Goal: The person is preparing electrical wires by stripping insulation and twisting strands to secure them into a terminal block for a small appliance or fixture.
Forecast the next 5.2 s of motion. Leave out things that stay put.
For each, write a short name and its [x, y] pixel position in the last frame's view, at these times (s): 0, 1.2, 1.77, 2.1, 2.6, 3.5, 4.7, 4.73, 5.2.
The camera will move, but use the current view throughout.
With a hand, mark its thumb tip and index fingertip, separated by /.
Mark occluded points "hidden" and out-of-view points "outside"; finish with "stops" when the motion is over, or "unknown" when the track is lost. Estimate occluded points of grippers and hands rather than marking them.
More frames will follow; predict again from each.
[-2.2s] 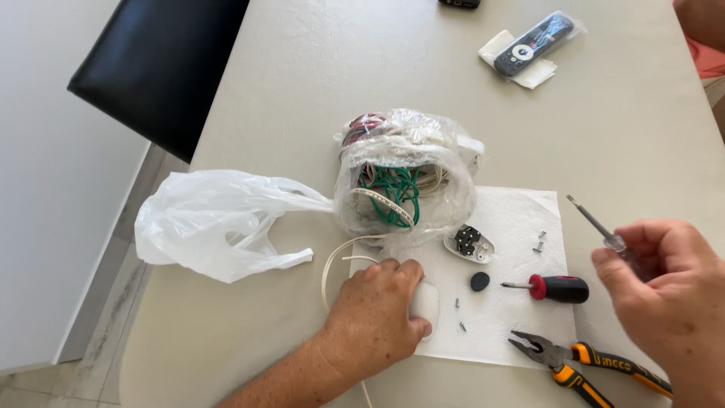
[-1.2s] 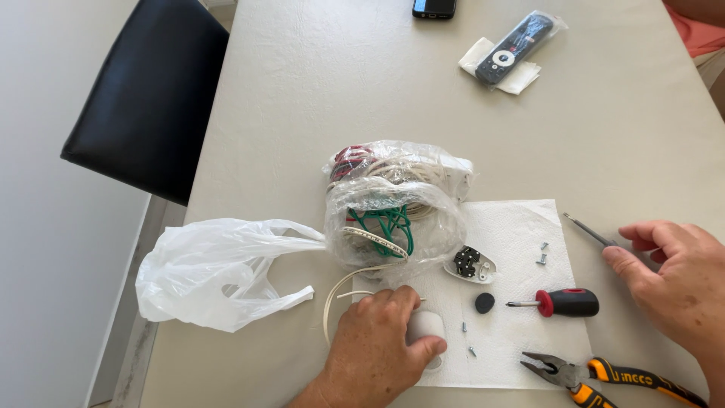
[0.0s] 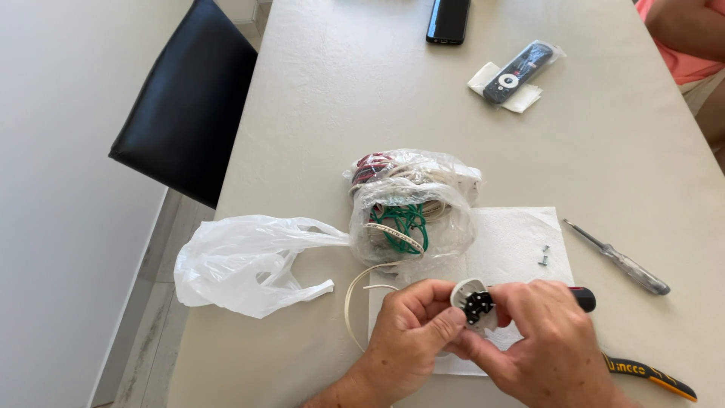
clear-handled tester screwdriver: [616, 257] [583, 265] [558, 296] stops
white housing with black terminal block: [475, 305] [461, 303] [455, 296] [457, 293] [457, 294] [454, 291] [441, 295] stops
left hand: [464, 312]/[472, 302] [444, 299]/[458, 294] [436, 292]/[452, 281] [453, 310]/[456, 278] [451, 305]/[454, 265] [440, 295]/[460, 282] [438, 315]/[470, 290] stops
right hand: [450, 331]/[491, 312] [588, 284]/[598, 268] [569, 311]/[580, 292] [568, 315]/[582, 293] [571, 311]/[579, 290] [574, 315]/[578, 294] stops

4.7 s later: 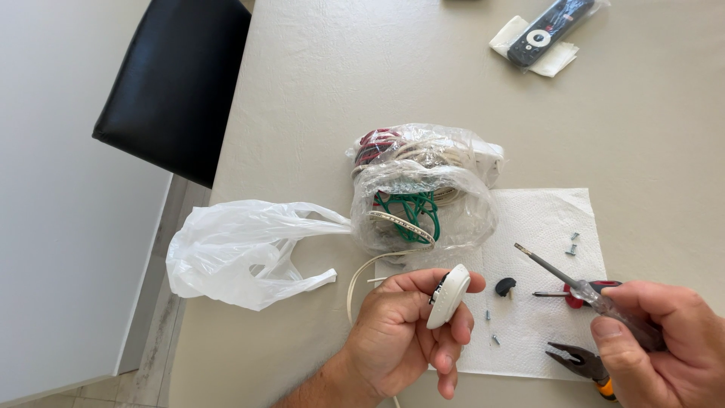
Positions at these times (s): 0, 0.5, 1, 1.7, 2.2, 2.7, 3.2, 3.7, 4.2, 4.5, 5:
clear-handled tester screwdriver: [591, 295] [588, 294] [585, 297] [579, 298] [576, 297] [575, 297] [580, 295] [580, 295] [580, 295] [577, 298] [583, 317]
white housing with black terminal block: [449, 296] [450, 298] [469, 303] [461, 290] [456, 282] [455, 282] [455, 282] [457, 285] [458, 287] [456, 291] [451, 294]
left hand: [445, 317]/[482, 290] [442, 319]/[483, 290] [453, 320]/[480, 278] [461, 311]/[457, 259] [470, 316]/[445, 248] [469, 320]/[443, 248] [471, 320]/[444, 248] [471, 321]/[449, 251] [467, 325]/[452, 252] [459, 315]/[459, 257] [441, 315]/[465, 277]
right hand: [605, 321]/[609, 298] [602, 321]/[605, 297] [598, 319]/[604, 293] [594, 320]/[600, 296] [591, 317]/[597, 294] [590, 318]/[596, 294] [593, 318]/[597, 295] [593, 318]/[597, 296] [593, 318]/[595, 296] [593, 319]/[598, 297] [599, 339]/[607, 313]

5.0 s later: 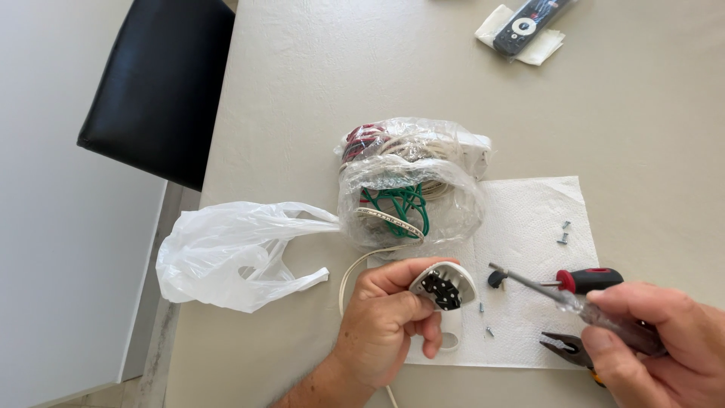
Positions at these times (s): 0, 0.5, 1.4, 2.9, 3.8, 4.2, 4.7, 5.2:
clear-handled tester screwdriver: [575, 304] [539, 333] [533, 335] [518, 328] [521, 319] [529, 323] stops
white housing with black terminal block: [443, 287] [427, 287] [432, 289] [434, 290] [438, 292] stops
left hand: [434, 308]/[457, 269] [410, 282]/[442, 260] [410, 283]/[442, 263] [422, 274]/[441, 265] [420, 288]/[446, 259] [433, 326]/[448, 259] [439, 323]/[452, 259] [442, 325]/[454, 262]
right hand: [591, 326]/[599, 299] [553, 345]/[561, 322] [545, 346]/[550, 329] [507, 335]/[516, 316] [526, 324]/[520, 310] [526, 323]/[535, 315] [534, 329]/[530, 317] [531, 315]/[540, 313]

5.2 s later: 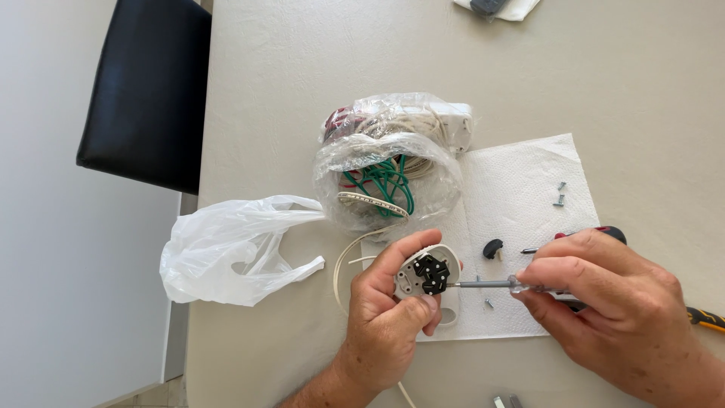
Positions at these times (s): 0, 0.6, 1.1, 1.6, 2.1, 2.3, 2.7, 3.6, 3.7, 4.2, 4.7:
clear-handled tester screwdriver: [521, 286] [522, 290] [520, 294] [521, 292] [523, 291] [526, 289] [532, 288] [518, 276] [518, 280] [522, 291] [529, 302]
white housing with black terminal block: [428, 272] [424, 269] [425, 266] [427, 265] [425, 260] [429, 261] [432, 266] [430, 290] [425, 283] [426, 265] [425, 262]
left hand: [430, 301]/[439, 237] [425, 299]/[436, 236] [427, 295]/[438, 235] [428, 293]/[441, 236] [426, 294]/[434, 224] [429, 298]/[441, 225] [438, 298]/[446, 234] [435, 321]/[430, 244] [433, 311]/[434, 242] [435, 297]/[446, 231] [436, 291]/[443, 227]
right hand: [520, 282]/[528, 280] [521, 288]/[528, 283] [526, 296]/[525, 289] [525, 302]/[522, 281] [527, 296]/[523, 278] [532, 295]/[526, 275] [539, 295]/[528, 277] [523, 283]/[509, 264] [521, 288]/[514, 264] [527, 301]/[530, 288] [558, 323]/[528, 310]

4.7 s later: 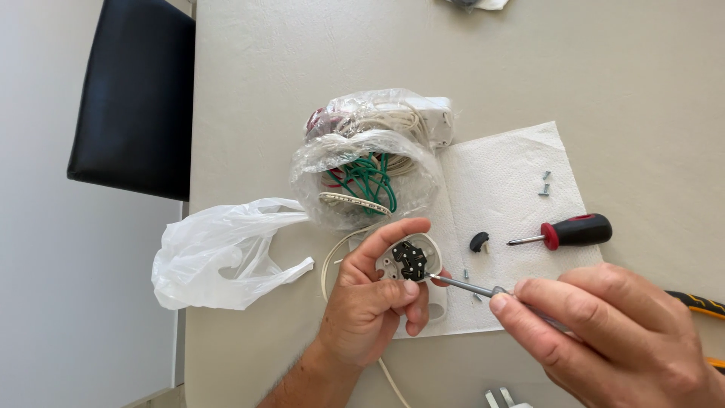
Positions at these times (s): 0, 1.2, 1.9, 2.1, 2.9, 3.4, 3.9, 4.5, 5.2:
clear-handled tester screwdriver: [504, 297] [508, 304] [506, 296] [501, 291] [603, 185] [607, 186] [604, 186] [607, 198] [607, 198]
white housing with black terminal block: [408, 260] [410, 265] [407, 262] [405, 257] [398, 256] [356, 244] [343, 256] [405, 361] [424, 359]
white electrical cable with plug: [324, 279] [324, 279] [324, 279] [324, 279] [324, 279] [324, 279] [324, 279] [324, 279] [372, 282]
left hand: [418, 289]/[425, 223] [417, 295]/[425, 229] [421, 289]/[423, 227] [418, 286]/[420, 224] [415, 277]/[408, 224] [376, 266]/[353, 216] [348, 254]/[353, 240] [420, 371]/[397, 353] [417, 331]/[384, 331]
right hand: [532, 318]/[504, 305] [525, 319]/[505, 310] [518, 312]/[500, 305] [526, 307]/[497, 299] [602, 193]/[600, 170] [600, 189]/[600, 174] [585, 180]/[594, 157] [472, 288]/[472, 268] [407, 247]/[427, 254]

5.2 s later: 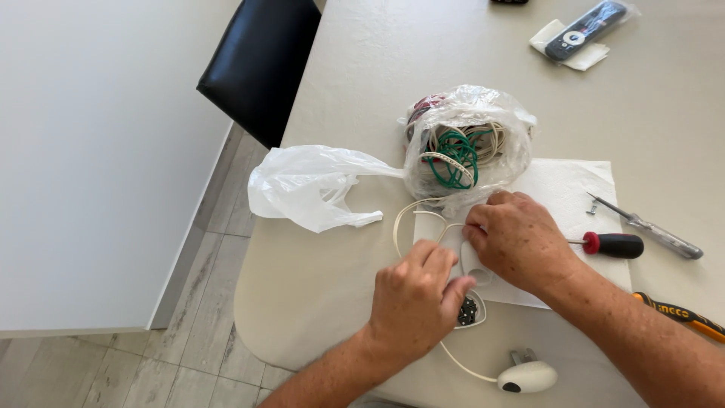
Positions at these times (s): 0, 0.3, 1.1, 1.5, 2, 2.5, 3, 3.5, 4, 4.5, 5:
orange and black pliers: [655, 306] [655, 306] [655, 306] [655, 306] [696, 318] [580, 205] [546, 188] [532, 185] [531, 185] [525, 188] [530, 195]
white electrical cable with plug: [436, 240] [409, 258] [414, 248] [409, 239] [412, 214] [462, 279] [462, 254] [464, 261] [464, 262] [464, 264] [466, 279]
left hand: [472, 282]/[448, 272] [476, 219]/[484, 200] [504, 208]/[503, 222] [470, 215]/[494, 216] [481, 213]/[488, 216] [471, 209]/[476, 213] [460, 205]/[466, 211] [479, 215]/[478, 218] [479, 222]/[475, 220] [479, 217]/[480, 220] [486, 222]/[485, 229]
right hand: [468, 224]/[481, 236] [487, 214]/[492, 224] [515, 221]/[523, 234] [642, 382]/[683, 342] [678, 329]/[663, 329] [549, 272]/[575, 276] [569, 250]/[543, 220] [556, 230]/[533, 217] [540, 228]/[528, 218] [527, 237]/[529, 238] [538, 244]/[531, 244]

